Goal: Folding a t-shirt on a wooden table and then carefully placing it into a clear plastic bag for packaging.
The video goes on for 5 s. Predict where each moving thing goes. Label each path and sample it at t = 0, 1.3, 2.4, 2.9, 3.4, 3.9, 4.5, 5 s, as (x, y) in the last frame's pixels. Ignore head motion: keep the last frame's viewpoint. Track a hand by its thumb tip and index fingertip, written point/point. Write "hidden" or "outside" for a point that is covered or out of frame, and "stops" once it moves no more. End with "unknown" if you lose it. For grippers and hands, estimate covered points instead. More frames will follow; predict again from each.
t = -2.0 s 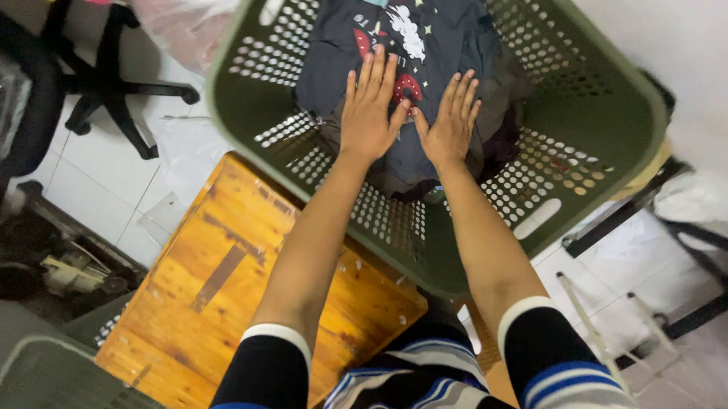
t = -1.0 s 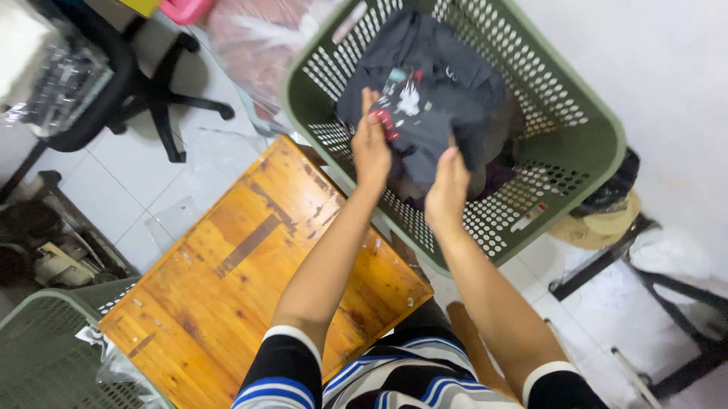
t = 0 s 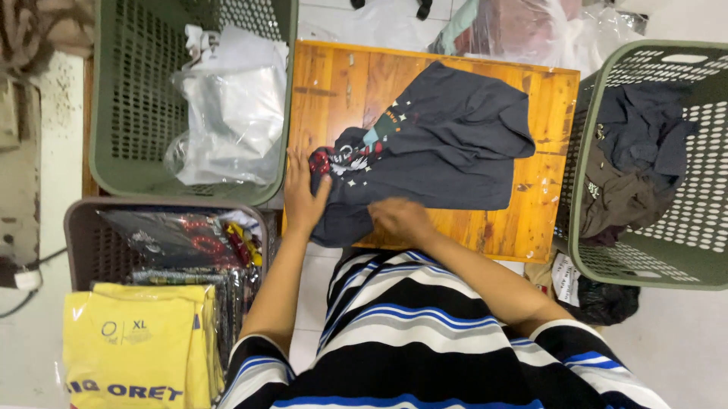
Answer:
dark grey printed t-shirt: (427, 148) (459, 202) (432, 228) (417, 147) (437, 120) (440, 124) (431, 160) (453, 115)
left hand: (329, 177)/(304, 149) (305, 276)/(314, 269) (240, 310)/(238, 270) (242, 74)/(207, 48) (412, 182)/(374, 174) (339, 175)/(324, 172) (340, 258)/(328, 253) (281, 92)/(266, 80)
right hand: (374, 217)/(370, 209) (538, 284)/(539, 277) (584, 259)/(579, 225) (637, 126)/(645, 108) (491, 195)/(521, 197) (593, 164)/(609, 163) (533, 287)/(533, 279) (670, 104)/(653, 100)

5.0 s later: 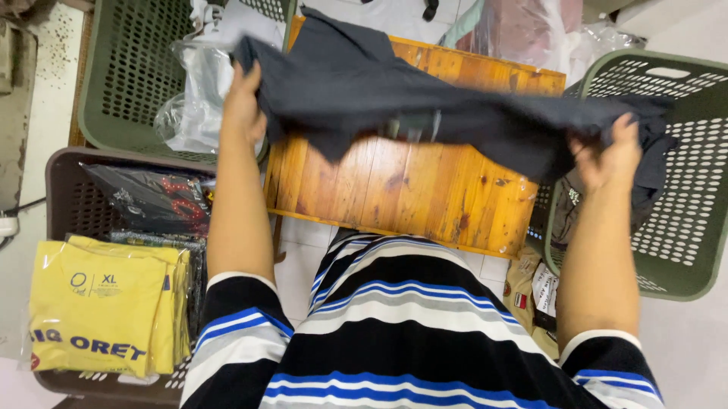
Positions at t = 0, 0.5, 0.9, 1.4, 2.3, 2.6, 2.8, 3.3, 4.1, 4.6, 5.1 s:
dark grey printed t-shirt: (421, 102) (419, 102) (413, 142) (408, 154) (409, 167) (407, 155) (410, 142) (410, 139) (411, 138) (416, 111) (440, 84)
left hand: (258, 63)/(247, 53) (241, 116)/(247, 115) (257, 173)/(266, 179) (272, 209)/(263, 224) (255, 248)/(259, 253) (252, 207)/(237, 198) (249, 155)/(242, 146) (252, 180)/(241, 155) (253, 169)/(241, 159) (240, 96)/(229, 87) (229, 60)/(212, 44)
right hand: (625, 112)/(612, 108) (577, 183)/(583, 183) (505, 232)/(512, 230) (532, 252)/(546, 270) (539, 279)/(533, 279) (565, 253)/(573, 238) (574, 221)/(574, 207) (524, 221)/(542, 211) (556, 217)/(562, 215) (607, 169)/(619, 157) (662, 162)/(670, 140)

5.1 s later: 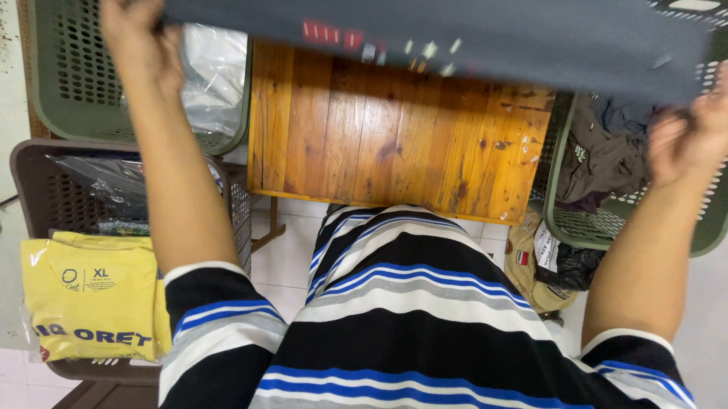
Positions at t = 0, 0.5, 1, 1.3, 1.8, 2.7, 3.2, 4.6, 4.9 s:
dark grey printed t-shirt: (432, 32) (408, 84) (406, 95) (406, 95) (406, 95) (406, 91) (398, 103) stops
left hand: (181, 20)/(156, 0) (227, 122)/(217, 112) (383, 154)/(381, 129) (346, 150)/(334, 123) (327, 153)/(309, 128) (364, 124)/(361, 117) (367, 170)/(340, 135) (278, 177)/(259, 158) (272, 180)/(252, 164)
right hand: (687, 108)/(699, 82) (567, 160)/(580, 144) (450, 157)/(459, 132) (483, 163)/(498, 140) (504, 172)/(522, 151) (548, 138)/(556, 129) (481, 189)/(491, 166) (478, 185)/(496, 161) (487, 186)/(504, 161)

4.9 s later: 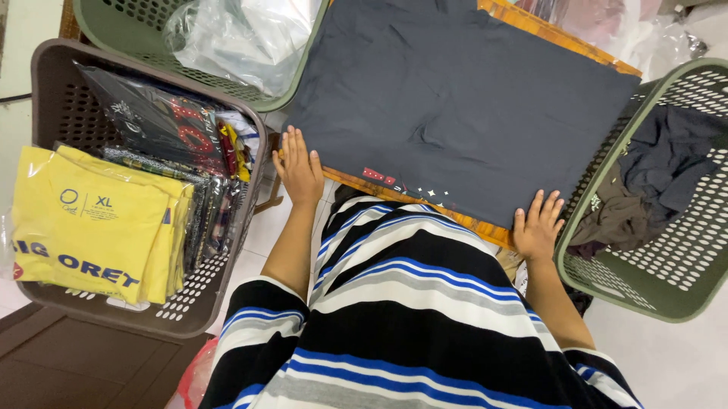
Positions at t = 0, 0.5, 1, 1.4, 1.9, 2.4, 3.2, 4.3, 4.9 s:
dark grey printed t-shirt: (455, 108) (461, 107) (469, 106) (461, 101) (459, 113) (459, 113) (473, 107) (458, 140) (439, 154)
left hand: (314, 151)/(299, 129) (384, 62)/(376, 26) (378, 52)/(382, 23) (324, 111)/(335, 114) (376, 132)/(378, 100) (350, 138)/(352, 108) outside (309, 82)/(317, 69) (297, 149)/(310, 140)
right hand: (519, 211)/(541, 192) (442, 103)/(458, 93) (431, 107)/(439, 95) (402, 161)/(403, 154) (406, 164)/(410, 130) (505, 218)/(525, 195) (604, 117)/(617, 74) (631, 180)/(615, 160) (575, 211)/(565, 199)

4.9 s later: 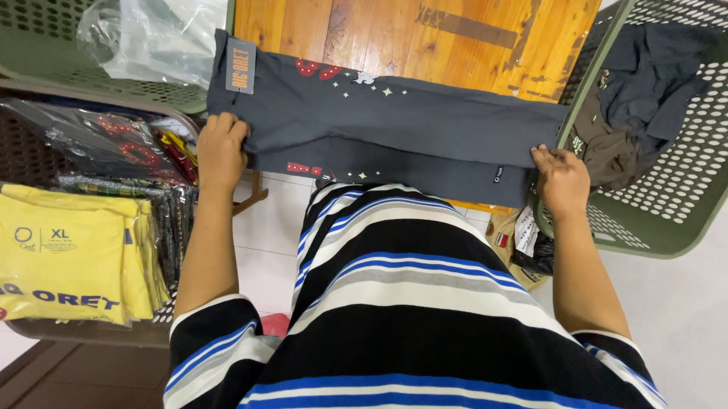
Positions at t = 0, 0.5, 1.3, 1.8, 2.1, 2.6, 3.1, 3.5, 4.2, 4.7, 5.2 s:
dark grey printed t-shirt: (387, 127) (391, 132) (391, 132) (391, 132) (381, 135) (373, 119) (376, 122) (367, 123) (377, 119) stops
left hand: (236, 148)/(244, 137) (299, 159)/(293, 129) (334, 94)/(317, 61) (330, 101)/(305, 67) (240, 51)/(213, 32) (199, 15)/(195, 11) (222, 27)/(213, 21) (215, 13)/(217, 11) (358, 86)/(355, 56) (275, 39)/(249, 10) (290, 43)/(263, 7)
right hand: (544, 163)/(533, 152) (501, 185)/(516, 151) (493, 120)/(501, 92) (506, 140)/(522, 111) (505, 145)/(521, 120) (506, 142)/(523, 118) (485, 139)/(512, 117) (482, 139)/(511, 114) (413, 114)/(435, 79) (487, 120)/(505, 94) (519, 128)/(538, 106)

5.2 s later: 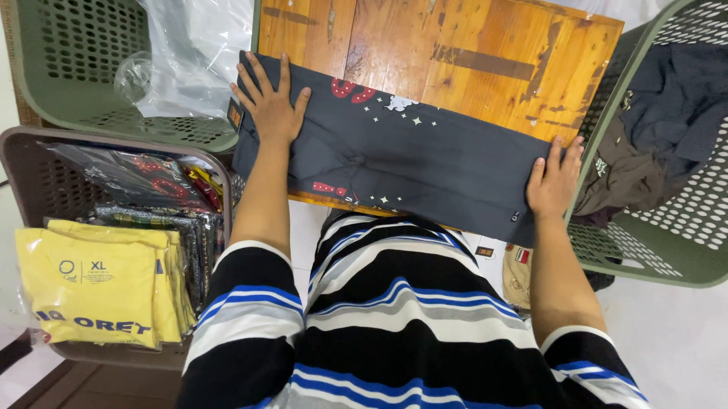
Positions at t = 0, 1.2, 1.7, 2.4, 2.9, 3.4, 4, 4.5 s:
dark grey printed t-shirt: (396, 153) (386, 157) (386, 157) (392, 157) (390, 157) (390, 157) (397, 152) (470, 185)
left hand: (309, 86)/(284, 54) (278, 166)/(272, 146) (250, 97)/(241, 94) (273, 100)/(271, 86) (288, 121)/(286, 90) (299, 123)/(295, 88) (361, 187)/(359, 159) (421, 201)/(421, 171)
right hand: (539, 160)/(559, 137) (325, 156)/(327, 144) (346, 126)/(348, 124) (295, 133)/(299, 118) (311, 148)/(309, 110) (493, 199)/(506, 183) (541, 213)/(559, 214) (651, 260)/(666, 233)

